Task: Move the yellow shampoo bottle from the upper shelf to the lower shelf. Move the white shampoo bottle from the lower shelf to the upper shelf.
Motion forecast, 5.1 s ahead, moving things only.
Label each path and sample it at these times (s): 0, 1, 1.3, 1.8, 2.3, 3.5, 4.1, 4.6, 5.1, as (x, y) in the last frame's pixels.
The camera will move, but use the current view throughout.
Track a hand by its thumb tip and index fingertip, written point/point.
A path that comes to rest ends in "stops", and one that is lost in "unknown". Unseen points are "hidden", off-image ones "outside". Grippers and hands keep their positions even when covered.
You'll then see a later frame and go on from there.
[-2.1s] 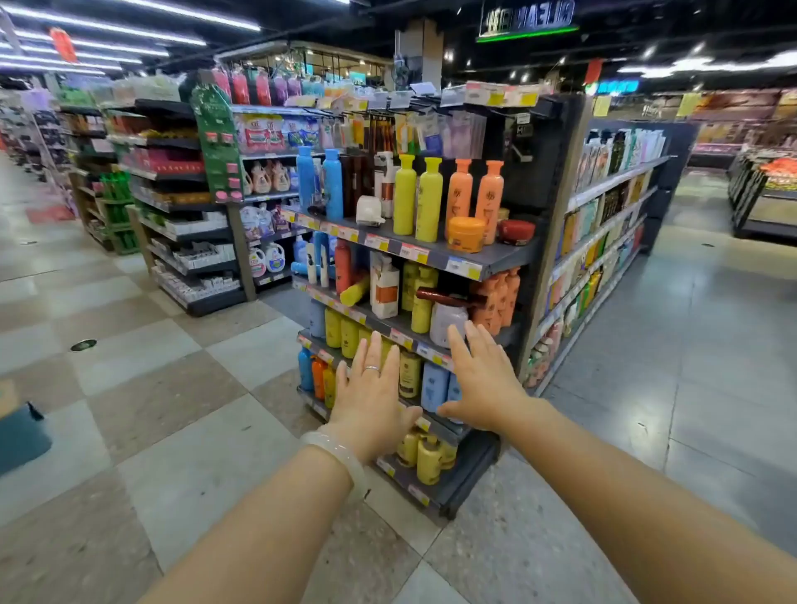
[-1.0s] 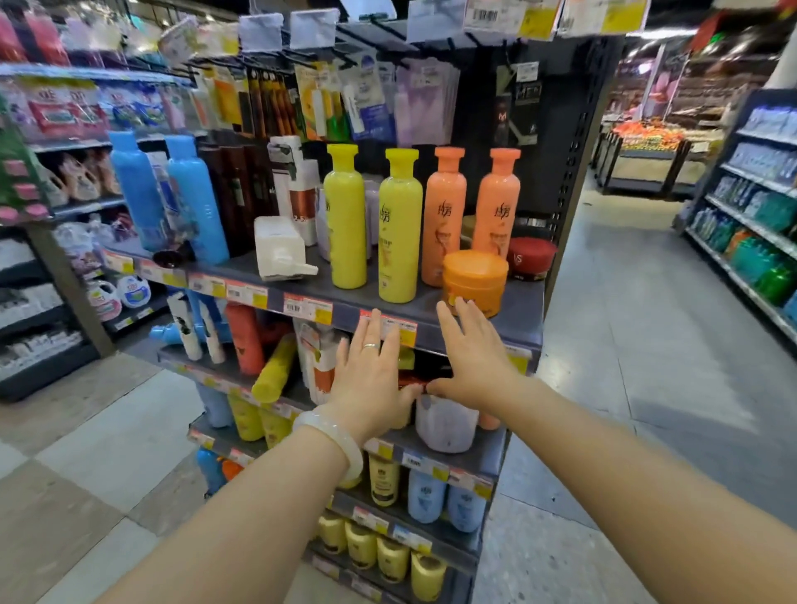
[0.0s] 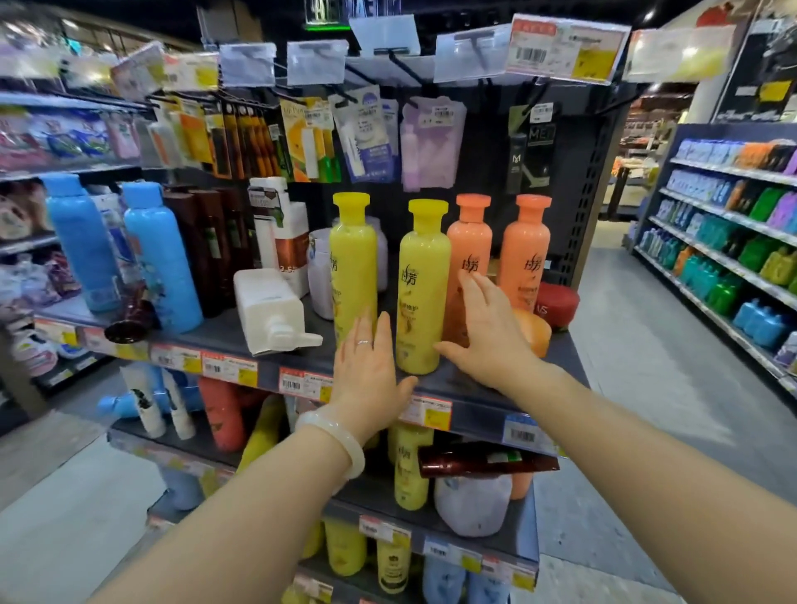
yellow shampoo bottle with yellow cap: (422, 289) (423, 288) (424, 284) (398, 266) (308, 459) (358, 451) (362, 449) (366, 443) (349, 451)
left hand: (419, 370)/(381, 302) (421, 367)/(406, 322) (422, 354)/(408, 319) (404, 343)/(381, 311) (333, 536)/(310, 501) (368, 482)/(359, 454) (384, 484)/(359, 449) (385, 482)/(365, 452) (345, 469)/(309, 450)
right hand: (432, 340)/(461, 264) (392, 321)/(439, 290) (392, 318)/(439, 286) (361, 314)/(416, 276) (279, 513)/(339, 448) (346, 477)/(378, 445) (383, 505)/(405, 487) (397, 479)/(428, 472) (342, 481)/(358, 462)

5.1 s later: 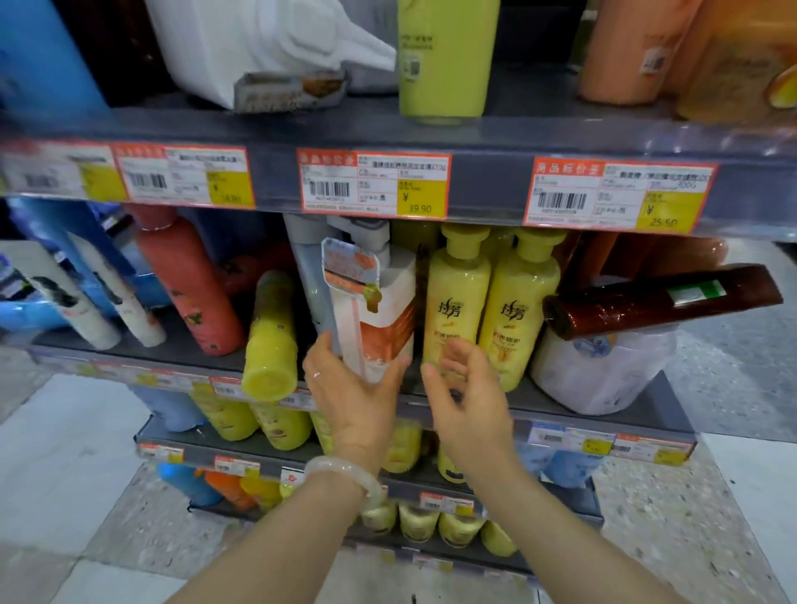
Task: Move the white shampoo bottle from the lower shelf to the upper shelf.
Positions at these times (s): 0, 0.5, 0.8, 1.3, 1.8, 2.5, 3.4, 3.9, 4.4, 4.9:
white pump shampoo bottle: (371, 311) (370, 305) (361, 289) (332, 349) (267, 199) outside outside outside stops
white pump shampoo bottle: (255, 44) (255, 44) (255, 44) (255, 44) (255, 44) (255, 44) (255, 44) (255, 44) (255, 44) outside
left hand: (417, 347)/(349, 330) (409, 337)/(359, 326) (397, 324)/(352, 307) (364, 396)/(313, 356) (436, 395)/(250, 313) outside outside outside (232, 101)/outside outside
right hand: (422, 362)/(438, 333) (387, 338)/(398, 301) (349, 338)/(398, 277) (285, 399)/(366, 316) (81, 391)/(355, 104) outside outside unknown

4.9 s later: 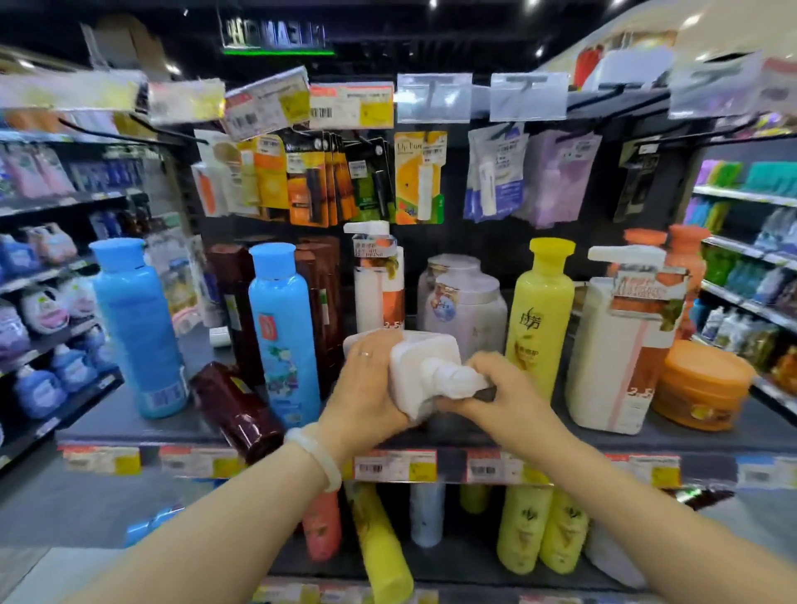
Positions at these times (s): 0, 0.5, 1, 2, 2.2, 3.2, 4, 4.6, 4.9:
white pump shampoo bottle: (623, 349) (623, 349) (623, 349) (623, 349) (623, 349) (619, 336) (436, 307) (376, 332) (376, 334)
white pump shampoo bottle: (411, 367) (404, 341) (396, 329) (378, 311) (386, 241) stops
left hand: (443, 396)/(422, 344) (422, 334)/(392, 288) (404, 378)/(381, 331) (380, 356)/(348, 320) (429, 329)/(412, 295) (657, 408)/(595, 352) (474, 385)/(402, 325) (409, 409)/(359, 352) (409, 407)/(355, 340)
right hand: (433, 401)/(461, 393) (405, 338)/(417, 308) (391, 377)/(410, 331) (380, 356)/(404, 319) (422, 346)/(436, 313) (602, 371)/(626, 326) (419, 359)/(446, 293) (364, 386)/(394, 324) (364, 392)/(394, 332)

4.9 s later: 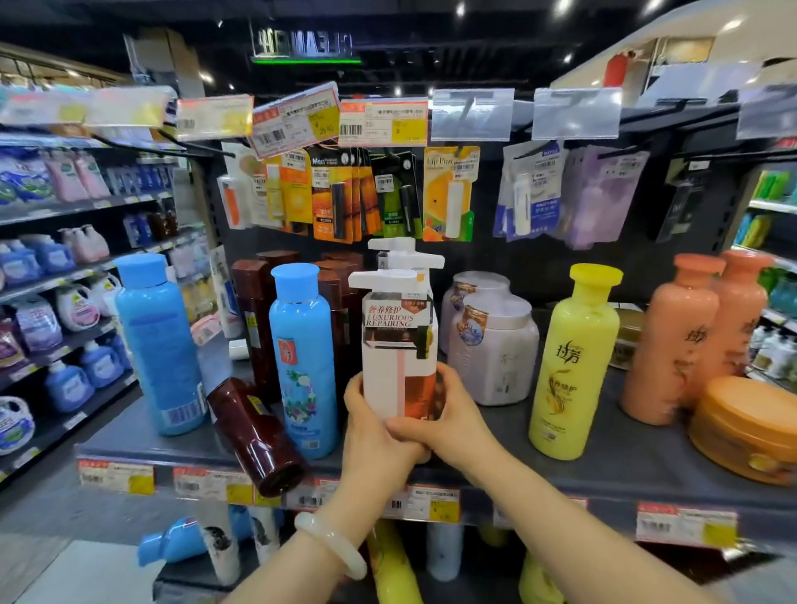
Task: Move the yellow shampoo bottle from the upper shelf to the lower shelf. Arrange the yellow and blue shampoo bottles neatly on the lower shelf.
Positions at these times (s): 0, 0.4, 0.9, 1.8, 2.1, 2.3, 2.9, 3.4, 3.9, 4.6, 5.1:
white pump shampoo bottle: (398, 361) (400, 421) stops
yellow shampoo bottle with yellow cap: (574, 366) (574, 366) (572, 358) outside outside outside (507, 549) stops
pale blue bottle with white cap: (445, 550) (445, 550) (445, 550) (445, 550) (445, 550) (445, 550) (445, 550) (445, 550) (460, 536) (454, 531) (441, 550)
left hand: (433, 441)/(377, 367) (469, 438)/(422, 362) (587, 423)/(540, 361) outside outside outside (532, 583)/(496, 538) (533, 584)/(490, 536) (470, 560)/(434, 530) (466, 549)/(423, 515) (393, 581)/outside
right hand: (385, 425)/(418, 358) (467, 375)/(476, 355) (545, 385)/(588, 349) outside/(644, 584) outside outside outside/(577, 597) (539, 588)/(565, 580) (537, 587)/(565, 585) outside (411, 587)/(413, 582)

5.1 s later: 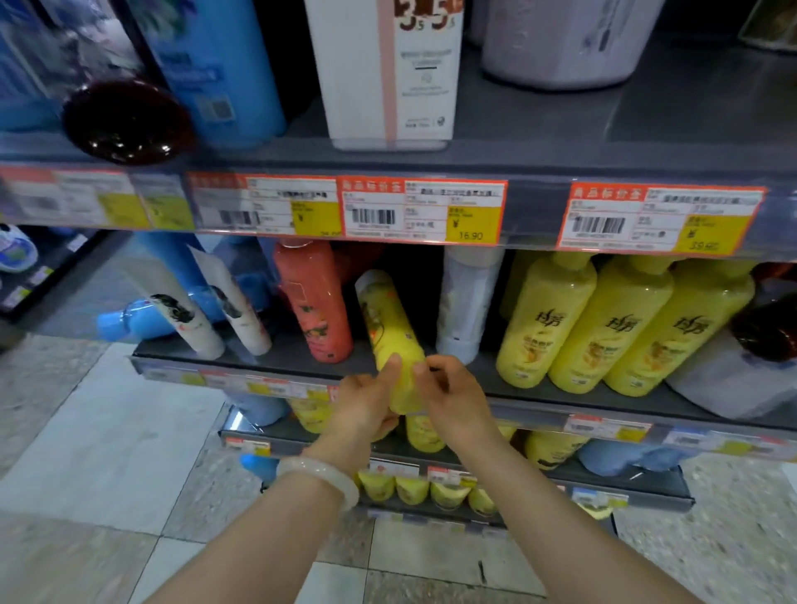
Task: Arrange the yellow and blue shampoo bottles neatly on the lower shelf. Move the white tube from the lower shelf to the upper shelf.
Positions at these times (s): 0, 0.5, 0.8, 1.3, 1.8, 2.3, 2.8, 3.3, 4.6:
pale blue bottle with white cap: (467, 303) (467, 303) (467, 303) (467, 303) (467, 303) (454, 298) (451, 298) (452, 301) (434, 321)
yellow bottle with white cap: (391, 339) (402, 378) (401, 388) (390, 308) (396, 299) (396, 300) (394, 298) (391, 299) (388, 317)
left hand: (394, 353)/(389, 384) (429, 418)/(425, 418) (437, 465)/(415, 430) (415, 370)/(395, 324) (393, 343)/(394, 337) (413, 359)/(385, 321) (412, 355)/(385, 316) (413, 355)/(383, 315) (310, 363)/(276, 346)
right hand: (416, 357)/(419, 355) (404, 366)/(416, 381) (384, 408)/(406, 388) (376, 338)/(399, 286) (385, 327)/(402, 299) (428, 337)/(472, 313) (430, 344)/(466, 302) (417, 352)/(464, 313) (348, 389)/(356, 352)

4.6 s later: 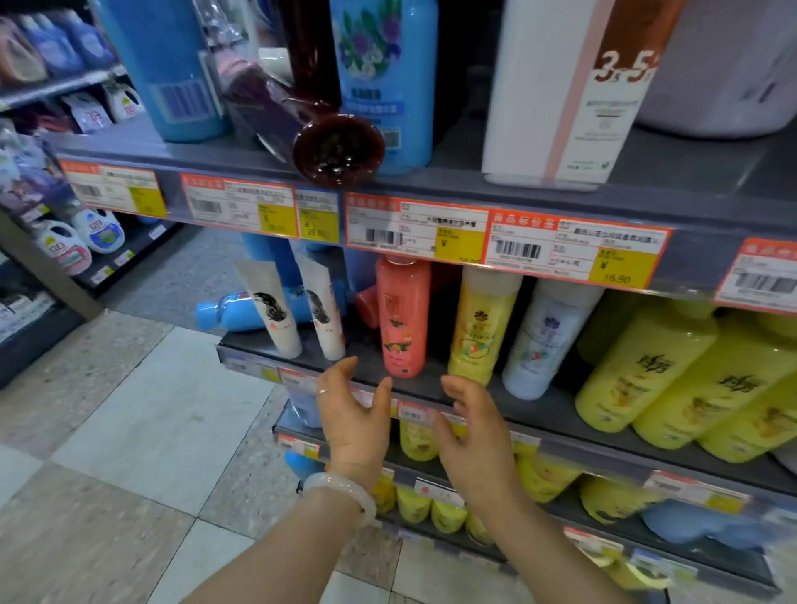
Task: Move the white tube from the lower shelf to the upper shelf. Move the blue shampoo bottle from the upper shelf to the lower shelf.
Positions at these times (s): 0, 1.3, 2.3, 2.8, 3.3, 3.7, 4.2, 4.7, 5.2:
white tube with black print: (271, 309) (265, 301) (151, 310) (21, 285) outside outside outside outside outside
white tube with black print: (321, 308) (323, 311) (201, 333) (80, 294) outside outside outside stops
bright blue shampoo bottle: (162, 68) (162, 68) (162, 68) (162, 68) (162, 68) (162, 68) (162, 68) (162, 68) outside
left hand: (388, 376)/(357, 355) (294, 326)/(257, 289) (181, 343)/(193, 319) (79, 329)/(88, 300) outside (64, 24)/outside (85, 43)/(74, 7) (75, 40)/(55, 5) (76, 39)/(71, 15)
right hand: (430, 409)/(438, 373) (309, 321)/(338, 294) (170, 349)/(187, 311) (27, 324)/(65, 275) outside outside (127, 8)/outside outside outside

